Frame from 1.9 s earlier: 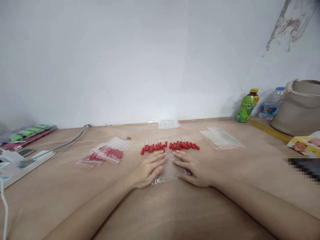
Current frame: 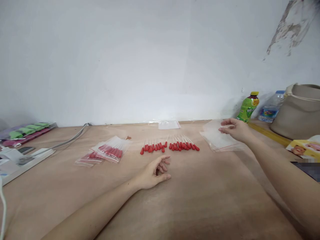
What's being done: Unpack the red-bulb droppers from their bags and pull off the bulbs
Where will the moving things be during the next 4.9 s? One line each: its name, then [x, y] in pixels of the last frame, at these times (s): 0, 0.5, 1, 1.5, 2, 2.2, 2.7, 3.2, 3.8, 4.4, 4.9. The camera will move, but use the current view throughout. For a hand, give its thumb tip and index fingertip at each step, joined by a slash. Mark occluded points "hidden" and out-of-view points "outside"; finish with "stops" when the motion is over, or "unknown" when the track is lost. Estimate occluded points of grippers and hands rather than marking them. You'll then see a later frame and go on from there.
clear zip dropper bag: [112, 149] [112, 149] [112, 149] [112, 147] [120, 175] [142, 197] [167, 179] [169, 177] [168, 177] [168, 179] [164, 176]
left hand: [170, 177]/[170, 158] [171, 179]/[173, 169] [171, 178]/[173, 171] [114, 158]/[120, 157] [130, 181]/[129, 183] [164, 185]/[159, 188] [175, 174]/[177, 164] [172, 171]/[177, 164] [171, 172]/[178, 165] [176, 174]/[179, 175] [168, 165]/[173, 168]
right hand: [218, 128]/[221, 124] [208, 140]/[209, 136] [210, 133]/[209, 134] [184, 162]/[187, 167] [184, 162]/[189, 168] [184, 163]/[187, 166] [183, 172]/[181, 173] [183, 175]/[182, 177] [183, 174]/[185, 178] [183, 175]/[181, 179] [184, 174]/[182, 179]

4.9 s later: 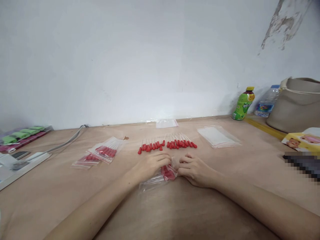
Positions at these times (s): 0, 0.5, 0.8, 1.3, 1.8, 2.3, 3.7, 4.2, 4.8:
clear zip dropper bag: [161, 175] [168, 172] [166, 171] [166, 172] [166, 169] [165, 169] stops
small bunch of red-bulb droppers: hidden hidden hidden hidden [172, 161] [183, 154] [167, 142] stops
left hand: [166, 164]/[171, 167] [169, 176]/[169, 158] [165, 179]/[165, 157] [166, 178]/[168, 159] [165, 175]/[168, 159] [164, 175]/[167, 161] [163, 174]/[167, 161] [164, 179]/[167, 160] [165, 180]/[168, 160]
right hand: [182, 172]/[180, 177] [177, 169]/[171, 167] [175, 174]/[173, 169] [174, 171]/[171, 165] [176, 164]/[172, 162] [191, 149]/[187, 147] [184, 163]/[182, 157] [174, 166]/[171, 166] [175, 176]/[174, 171]

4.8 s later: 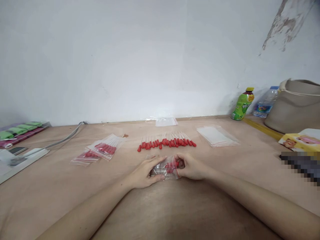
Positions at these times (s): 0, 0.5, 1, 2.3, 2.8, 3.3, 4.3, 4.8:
clear zip dropper bag: [165, 169] [164, 169] [166, 169] [166, 169] [167, 171] [168, 175] [216, 135] [216, 135]
bunch of red-bulb droppers: [169, 167] [177, 162] [192, 152] [188, 139] stops
left hand: [164, 178]/[167, 158] [164, 178]/[166, 156] [163, 178]/[165, 158] [163, 179]/[166, 159] [163, 181]/[167, 158] [165, 187]/[169, 161] [161, 175]/[169, 163] [162, 175]/[169, 165]
right hand: [174, 174]/[173, 169] [179, 166]/[180, 159] [198, 147]/[195, 147] [194, 141]/[189, 135] [177, 184]/[166, 170] [177, 167]/[180, 159] [227, 138]/[230, 138] [198, 138]/[201, 140]

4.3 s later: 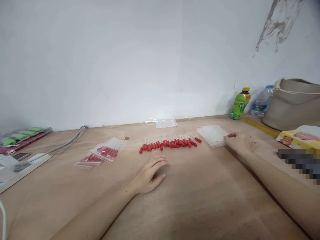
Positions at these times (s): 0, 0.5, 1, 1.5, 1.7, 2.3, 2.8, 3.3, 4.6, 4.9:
clear zip bag of red droppers: [110, 149] [110, 149] [110, 149] [110, 149] [110, 149] [109, 148] [114, 153] [143, 168] [174, 173] [177, 173]
left hand: [163, 176]/[170, 164] [164, 176]/[171, 165] [165, 176]/[171, 166] [164, 175]/[170, 166] [157, 163]/[160, 157] [117, 151]/[112, 149] [122, 154]/[113, 152] [145, 163]/[142, 157] [160, 170]/[156, 157] [166, 171]/[162, 169]
right hand: [227, 137]/[229, 137] [198, 138]/[201, 140] [196, 140]/[200, 146] [181, 158]/[182, 160] [178, 170]/[174, 167] [179, 172]/[172, 165] [179, 172]/[172, 165] [180, 168]/[175, 154] [188, 173]/[189, 166] [181, 166]/[183, 164]

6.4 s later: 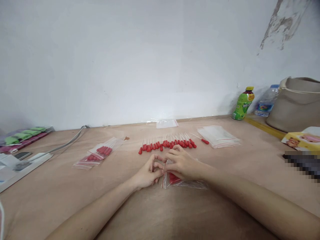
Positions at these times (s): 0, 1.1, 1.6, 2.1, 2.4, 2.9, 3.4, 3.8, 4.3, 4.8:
clear zip bag of red droppers: [182, 177] [183, 175] [183, 174] [182, 175] [182, 175] [179, 173] [178, 170] [178, 169] [179, 172] [178, 172]
left hand: [168, 170]/[163, 162] [162, 171]/[166, 172] [164, 170]/[165, 171] [164, 171]/[164, 173] [161, 171]/[166, 173] [157, 168]/[165, 169] [164, 167]/[170, 163] [169, 169]/[171, 165] [169, 174]/[168, 169] [170, 177]/[170, 170]
right hand: [168, 169]/[161, 170] [168, 168]/[169, 171] [169, 166]/[170, 170] [167, 167]/[170, 171] [170, 164]/[170, 167] [176, 165]/[177, 164] [184, 174]/[180, 163] stops

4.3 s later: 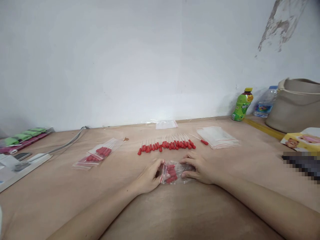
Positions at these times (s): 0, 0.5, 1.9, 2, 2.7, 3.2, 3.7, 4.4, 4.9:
red-bulb dropper: hidden [167, 168] [138, 132] [144, 135] [149, 146] [149, 146] [149, 146] [149, 146] hidden
red-bulb dropper: hidden hidden hidden hidden hidden hidden [162, 164] [143, 133] [158, 143]
left hand: [168, 174]/[167, 169] [169, 177]/[169, 171] [132, 138]/[132, 136] [139, 141]/[140, 138] [154, 157]/[156, 159] [169, 179]/[172, 171] [165, 168]/[169, 163] [141, 137]/[141, 135] [162, 145]/[162, 145]
right hand: [183, 176]/[179, 164] [183, 176]/[179, 165] [183, 174]/[180, 164] [183, 174]/[180, 164] [183, 173]/[180, 164] [183, 171]/[185, 166] stops

